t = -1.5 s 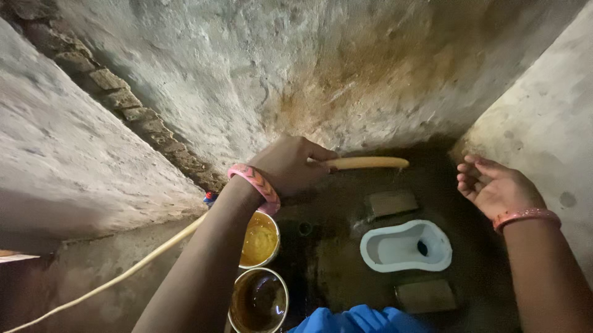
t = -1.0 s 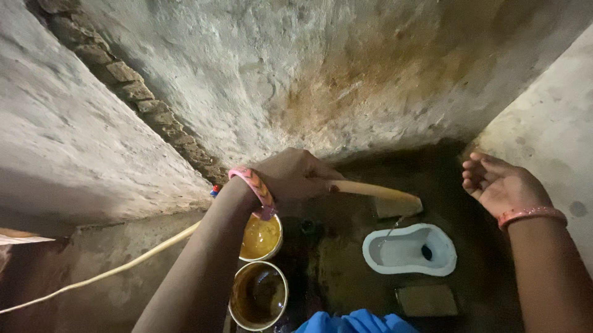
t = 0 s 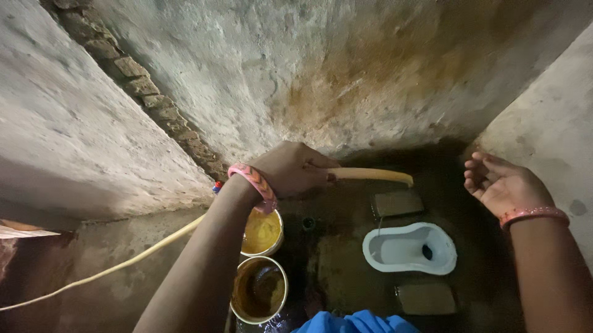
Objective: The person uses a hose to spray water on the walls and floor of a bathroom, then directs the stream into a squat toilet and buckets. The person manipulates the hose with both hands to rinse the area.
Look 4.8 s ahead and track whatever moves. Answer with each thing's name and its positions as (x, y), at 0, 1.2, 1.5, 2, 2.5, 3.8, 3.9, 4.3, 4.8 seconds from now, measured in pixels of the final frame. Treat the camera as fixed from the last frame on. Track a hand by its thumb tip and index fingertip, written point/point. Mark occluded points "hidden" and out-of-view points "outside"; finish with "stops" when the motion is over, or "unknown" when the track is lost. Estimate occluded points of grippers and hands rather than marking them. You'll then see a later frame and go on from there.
pale yellow hose: (350, 173) (445, 151) (441, 164) (419, 189) (418, 209) (394, 243) (397, 244) (409, 239) (411, 232)
left hand: (330, 178)/(339, 167) (408, 163)/(435, 136) (402, 174)/(425, 154) (387, 204)/(401, 188) (382, 224)/(403, 206) (361, 252)/(373, 245) (360, 256)/(376, 246) (388, 250)/(396, 237) (389, 246)/(387, 237)
right hand: (487, 157)/(481, 155) outside outside (470, 170)/(484, 163) (476, 195)/(478, 197) (447, 246)/(441, 247) (449, 246)/(441, 247) (464, 236)/(459, 240) (468, 224)/(462, 227)

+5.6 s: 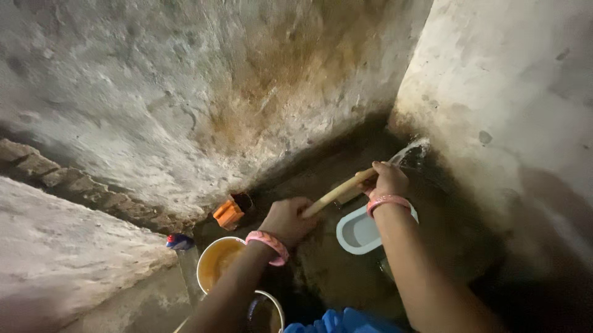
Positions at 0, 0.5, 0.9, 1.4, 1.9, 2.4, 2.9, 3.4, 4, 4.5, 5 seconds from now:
pale yellow hose: (335, 193) (313, 216) (292, 168) (281, 174) (272, 192) (269, 199) (273, 205) (274, 206) (265, 211) (257, 206) (262, 207)
left hand: (319, 217)/(316, 208) (272, 249)/(270, 242) (226, 195)/(227, 181) (222, 202)/(213, 194) (209, 227)/(202, 220) (208, 229)/(200, 218) (215, 229)/(206, 217) (216, 230)/(207, 221) (207, 238)/(200, 224) (202, 236)/(195, 224) (209, 231)/(202, 223)
right hand: (379, 162)/(379, 164) (375, 183)/(375, 187) (361, 151)/(360, 156) (349, 146)/(348, 152) (337, 161)/(337, 164) (336, 179)/(335, 184) (337, 196)/(332, 199) (338, 195)/(332, 199) (320, 195)/(319, 201) (312, 194)/(312, 199) (318, 197)/(314, 202)

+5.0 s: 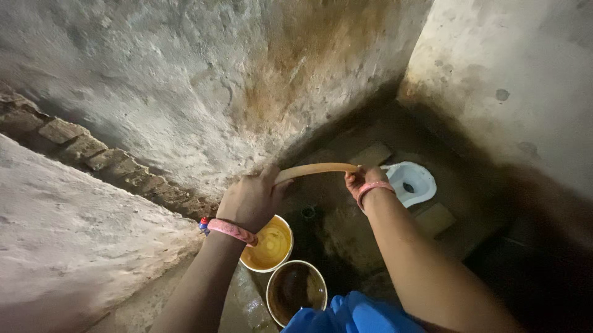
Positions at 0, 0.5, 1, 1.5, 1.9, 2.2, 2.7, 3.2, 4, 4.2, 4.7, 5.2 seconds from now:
pale yellow hose: (317, 168) (315, 166) (303, 164) (294, 145) (298, 158) (301, 159) (305, 151) (318, 138) (332, 147) (334, 148) (348, 153) (357, 153)
left hand: (286, 183)/(275, 178) (284, 182)/(273, 178) (275, 180)/(267, 172) (258, 167)/(245, 165) (267, 181)/(255, 180) (272, 178)/(260, 182) (274, 174)/(260, 179) (285, 167)/(268, 172) (296, 176)/(283, 181) (299, 178)/(285, 181) (310, 178)/(293, 177) (318, 176)/(301, 171)
right hand: (362, 161)/(358, 166) (355, 151)/(354, 157) (333, 144)/(326, 152) (328, 124)/(327, 131) (335, 130)/(339, 134) (338, 131)/(343, 136) (341, 120)/(345, 125) (368, 99)/(369, 106) (386, 117)/(386, 124) (392, 117)/(392, 124) (418, 129)/(414, 136) (432, 141)/(421, 147)

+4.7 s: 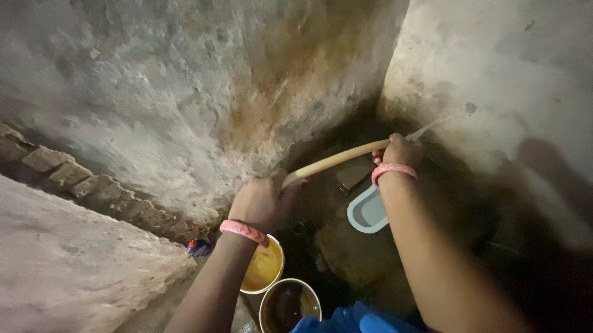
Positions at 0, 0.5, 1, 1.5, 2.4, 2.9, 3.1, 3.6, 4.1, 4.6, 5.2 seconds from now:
pale yellow hose: (334, 159) (342, 159) (347, 161) (338, 153) (315, 150) (309, 153) (307, 152) (301, 149) (285, 156) (276, 150) (274, 153)
left hand: (302, 182)/(285, 183) (308, 179)/(292, 177) (311, 179)/(298, 177) (304, 168)/(288, 171) (288, 161)/(272, 158) (285, 163)/(273, 161) (286, 162)/(273, 158) (279, 161)/(265, 156) (265, 169)/(258, 166) (255, 166)/(241, 168) (250, 171)/(237, 176)
right hand: (393, 135)/(390, 141) (406, 144)/(397, 151) (412, 154)/(402, 158) (402, 145)/(395, 150) (374, 161)/(365, 162) (363, 159)/(356, 161) (360, 155)/(355, 158) (353, 146)/(348, 150) (324, 145)/(321, 150) (318, 135)/(315, 141) (313, 133)/(316, 139)

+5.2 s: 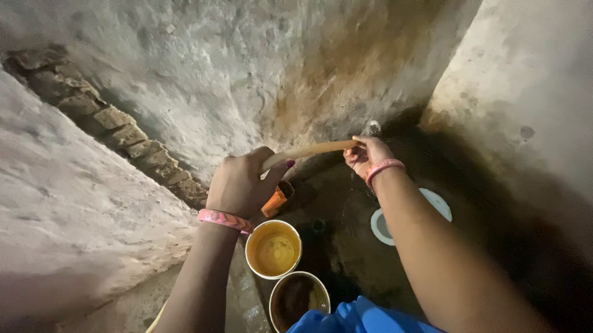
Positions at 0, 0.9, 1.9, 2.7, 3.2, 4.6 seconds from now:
pale yellow hose: (313, 149) (301, 148) (348, 145) (349, 162) (334, 165) (244, 160)
left hand: (289, 163)/(274, 166) (263, 169)/(258, 166) (337, 181)/(332, 180) (339, 177)/(332, 180) (326, 180)/(318, 184) (248, 172)/(247, 179)
right hand: (355, 136)/(357, 143) (347, 127)/(347, 132) (355, 131)/(353, 131) (368, 137)/(371, 141) (342, 143)/(341, 147) (243, 152)/(242, 160)

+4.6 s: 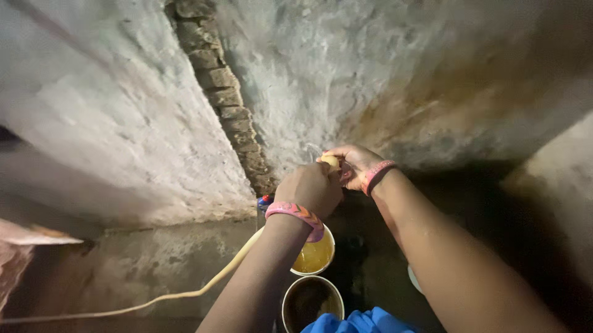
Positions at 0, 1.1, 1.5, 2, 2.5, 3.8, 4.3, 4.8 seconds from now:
pale yellow hose: (330, 162) (311, 163) (313, 163) (318, 163) (323, 163) (367, 163) (385, 164) (391, 165)
left hand: (338, 178)/(331, 182) (315, 173)/(311, 177) (315, 172)/(313, 178) (322, 171)/(319, 175) (323, 173)/(321, 178) (369, 171)/(365, 177) (389, 172)/(382, 177) (392, 172)/(388, 179)
right hand: (326, 152)/(322, 160) (306, 155)/(308, 161) (311, 155)/(310, 161) (316, 153)/(319, 158) (321, 155)/(324, 158) (368, 155)/(367, 160) (385, 156)/(386, 160) (390, 156)/(392, 160)

